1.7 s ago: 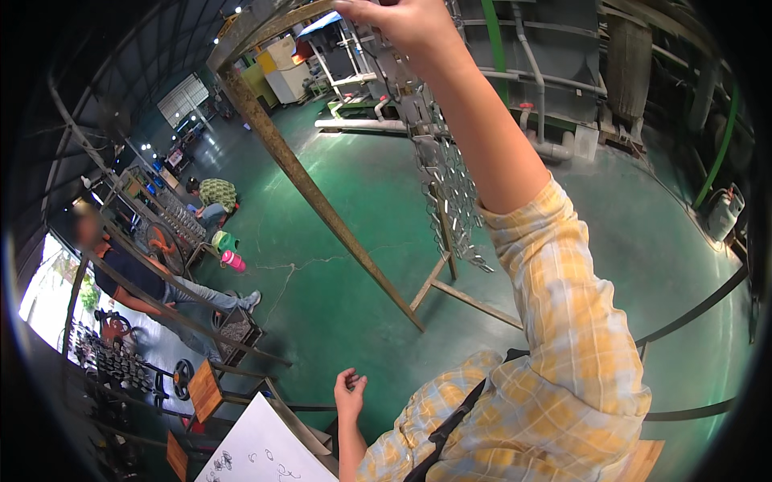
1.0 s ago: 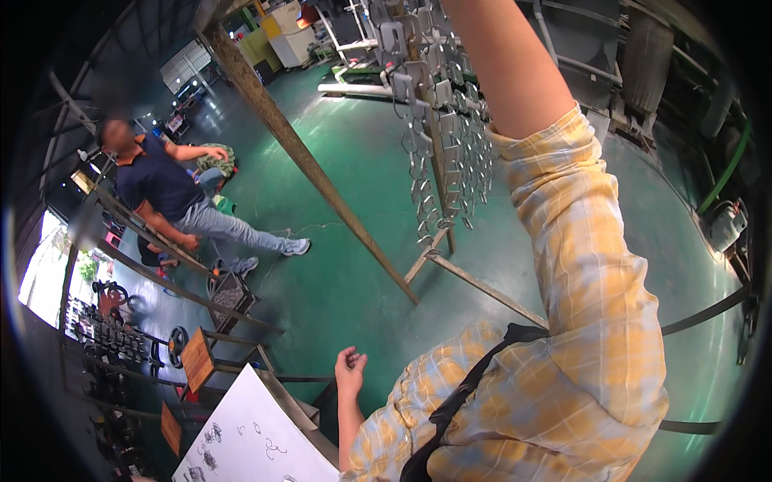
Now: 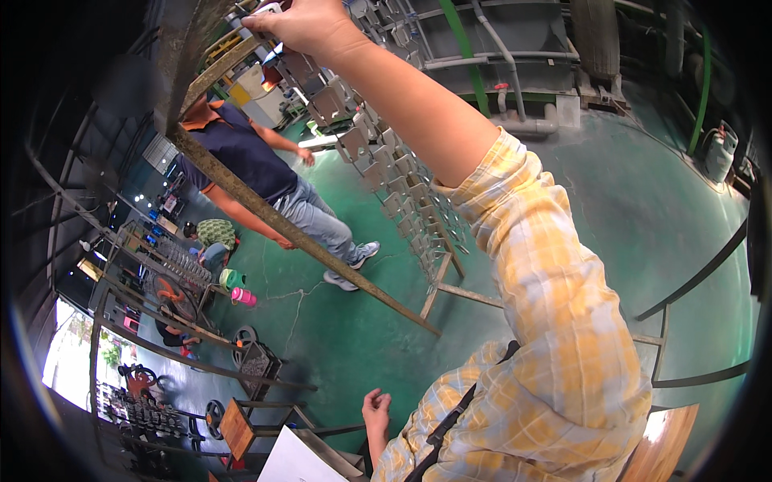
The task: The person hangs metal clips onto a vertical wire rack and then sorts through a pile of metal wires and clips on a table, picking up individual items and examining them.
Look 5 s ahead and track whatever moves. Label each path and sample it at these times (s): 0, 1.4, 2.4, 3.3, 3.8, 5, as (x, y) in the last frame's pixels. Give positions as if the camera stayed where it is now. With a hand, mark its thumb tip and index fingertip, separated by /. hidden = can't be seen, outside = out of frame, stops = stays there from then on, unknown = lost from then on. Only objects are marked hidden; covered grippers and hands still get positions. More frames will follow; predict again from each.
hanging wire rack of metal clips: (390, 157) (422, 174) (423, 209) stops
left hand: (389, 396)/(379, 390) (412, 403)/(404, 397) (422, 479)/(419, 477) outside outside outside
right hand: (253, 19)/(266, 22) outside (366, 456)/(362, 454) outside outside outside

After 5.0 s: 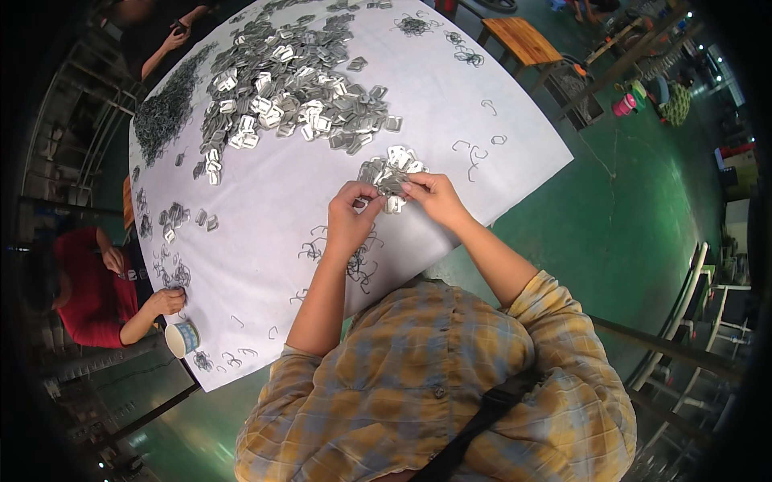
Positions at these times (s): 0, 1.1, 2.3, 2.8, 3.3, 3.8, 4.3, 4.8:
hanging wire rack of metal clips: (636, 451) (636, 451) (669, 456) (662, 439) stops
flat silver metal clip: (396, 183) (567, 329) (568, 384) hidden hidden hidden hidden hidden
flat silver metal clip: hidden hidden hidden hidden hidden hidden (429, 166) (550, 244)
small bent wire hook: (376, 195) (569, 317) (567, 378) hidden hidden hidden hidden hidden
small bent wire hook: hidden hidden hidden hidden (470, 140) (415, 152) (401, 177) (548, 227)
left hand: (379, 199)/(375, 197) (566, 320)/(567, 318) (557, 380)/(564, 377) (528, 286)/(532, 281) (472, 157)/(472, 157) (416, 159)/(410, 157) (400, 180)/(398, 180) (541, 233)/(538, 230)
right hand: (402, 185)/(399, 184) (562, 369)/(562, 376) (559, 388)/(562, 390) (565, 403)/(571, 405) (533, 364)/(539, 362) (457, 210)/(455, 186) (440, 173)/(439, 168) (558, 253)/(555, 249)

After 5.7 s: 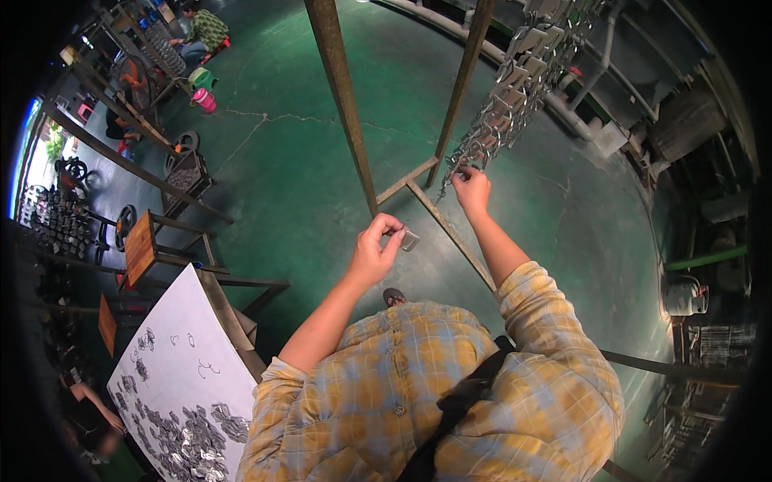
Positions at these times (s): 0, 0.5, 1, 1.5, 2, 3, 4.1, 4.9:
hanging wire rack of metal clips: (519, 84) (518, 105) (502, 115) (517, 97) stops
flat silver metal clip: (409, 240) (451, 228) (458, 223) hidden hidden hidden hidden hidden
flat silver metal clip: hidden hidden hidden hidden hidden (259, 419) (254, 423) (301, 317)
small bent wire hook: (402, 229) (451, 219) (452, 218) hidden hidden hidden hidden hidden
small bent wire hook: hidden hidden hidden hidden hidden (293, 480) (243, 433) (291, 312)
left hand: (400, 233)/(398, 230) (449, 223)/(445, 218) (452, 232)/(450, 221) (359, 283)/(354, 275) (283, 394)/(281, 391) (293, 481)/(293, 481) (251, 435)/(247, 438) (290, 320)/(287, 318)
right hand: (452, 176)/(459, 171) (479, 205)/(482, 201) (477, 219)/(479, 215) (467, 198)/(473, 185) (402, 259)/(399, 246) (272, 414)/(253, 418) (251, 417)/(254, 415) (309, 317)/(304, 312)

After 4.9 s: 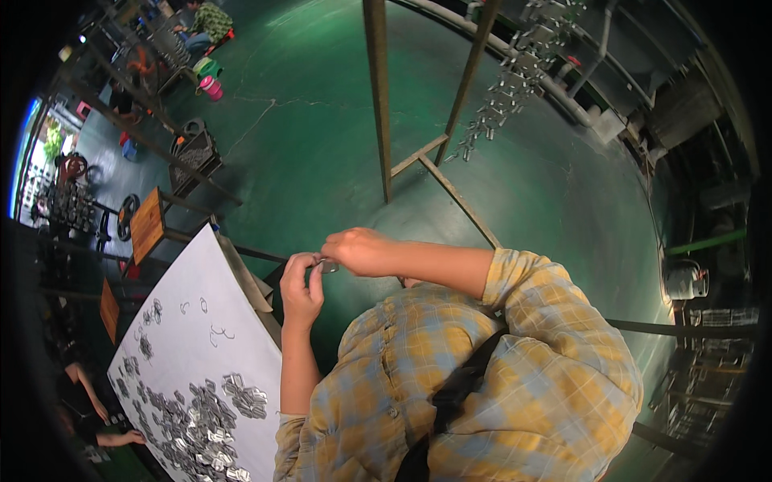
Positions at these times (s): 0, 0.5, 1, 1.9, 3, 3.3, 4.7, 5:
flat silver metal clip: (328, 264) (438, 202) (469, 178) (474, 166) hidden hidden hidden hidden
small bent wire hook: (318, 258) (433, 195) (466, 169) (470, 163) hidden hidden hidden hidden
left hand: (317, 267)/(314, 264) (428, 201)/(428, 196) (464, 178)/(463, 173) (470, 181)/(468, 171) (307, 414)/(304, 413) (304, 436)/(302, 436) (304, 433)/(298, 434) (316, 430)/(310, 432)
right hand: (336, 264)/(331, 261) (481, 140)/(485, 134) (480, 147)/(483, 144) (488, 162)/(489, 160) (369, 233)/(361, 230) (276, 306)/(269, 307) (257, 375)/(242, 371) (260, 377)/(243, 371)

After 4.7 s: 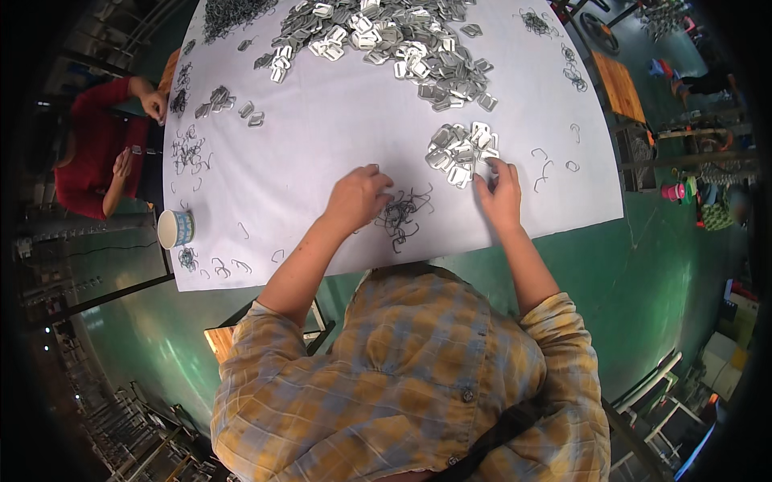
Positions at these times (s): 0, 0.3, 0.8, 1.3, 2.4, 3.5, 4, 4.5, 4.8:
hanging wire rack of metal clips: hidden hidden hidden hidden outside (554, 474) (554, 478) outside outside
flat silver metal clip: hidden hidden hidden (472, 183) (524, 241) (524, 420) (519, 420) (503, 439) (501, 434)
small bent wire hook: hidden hidden (379, 193) (403, 191) (514, 231) (531, 420) (526, 421) (507, 438) (507, 435)
left hand: (384, 195)/(385, 186) (380, 208)/(380, 199) (373, 203)/(372, 200) (391, 202)/(390, 200) (508, 235)/(505, 233) (529, 418)/(532, 417) (522, 419)/(526, 418) (503, 435)/(508, 435) (502, 431)/(506, 431)
right hand: (478, 178)/(490, 162) (476, 182)/(489, 163) (475, 184)/(488, 162) (464, 188)/(477, 174) (521, 247)/(527, 237) (524, 435)/(521, 438) (523, 432)/(526, 433) (502, 439)/(500, 440) (501, 437)/(499, 437)

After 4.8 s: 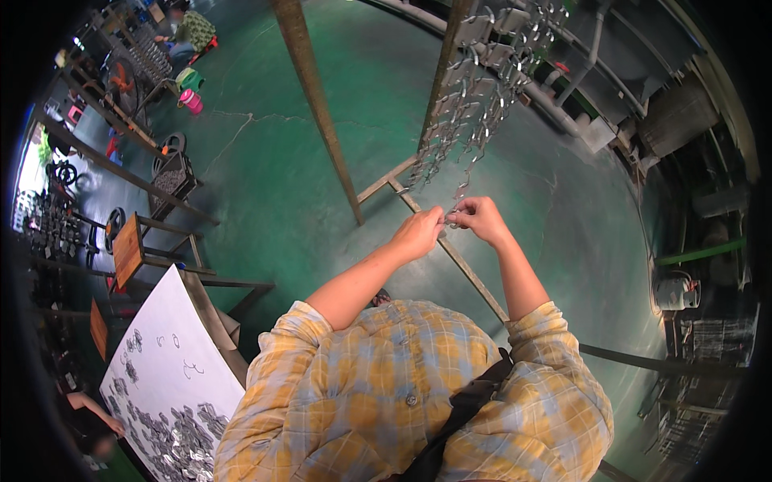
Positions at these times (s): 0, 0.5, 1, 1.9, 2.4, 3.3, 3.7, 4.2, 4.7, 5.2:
hanging wire rack of metal clips: (482, 84) (470, 85) (417, 163) stops
flat silver metal clip: hidden hidden hidden hidden hidden hidden hidden (219, 411) (208, 412) (244, 315)
small bent wire hook: hidden hidden hidden hidden hidden hidden (291, 473) (271, 468) (204, 425) (234, 316)
left hand: (441, 227)/(437, 221) (403, 245)/(397, 232) (328, 328)/(325, 324) (309, 473)/(310, 473) (315, 480)/(315, 479) (297, 470)/(295, 471) (297, 471)/(298, 472) (273, 469)/(273, 471) (209, 427)/(205, 428) (232, 320)/(231, 317)
right hand: (450, 219)/(455, 217) (459, 178)/(465, 179) (449, 237)/(452, 232) (235, 370)/(227, 365) (239, 373)/(233, 369) (239, 386)/(233, 382) (229, 395)/(221, 393) (224, 411)/(219, 411) (215, 415)/(210, 410) (250, 322)/(244, 310)

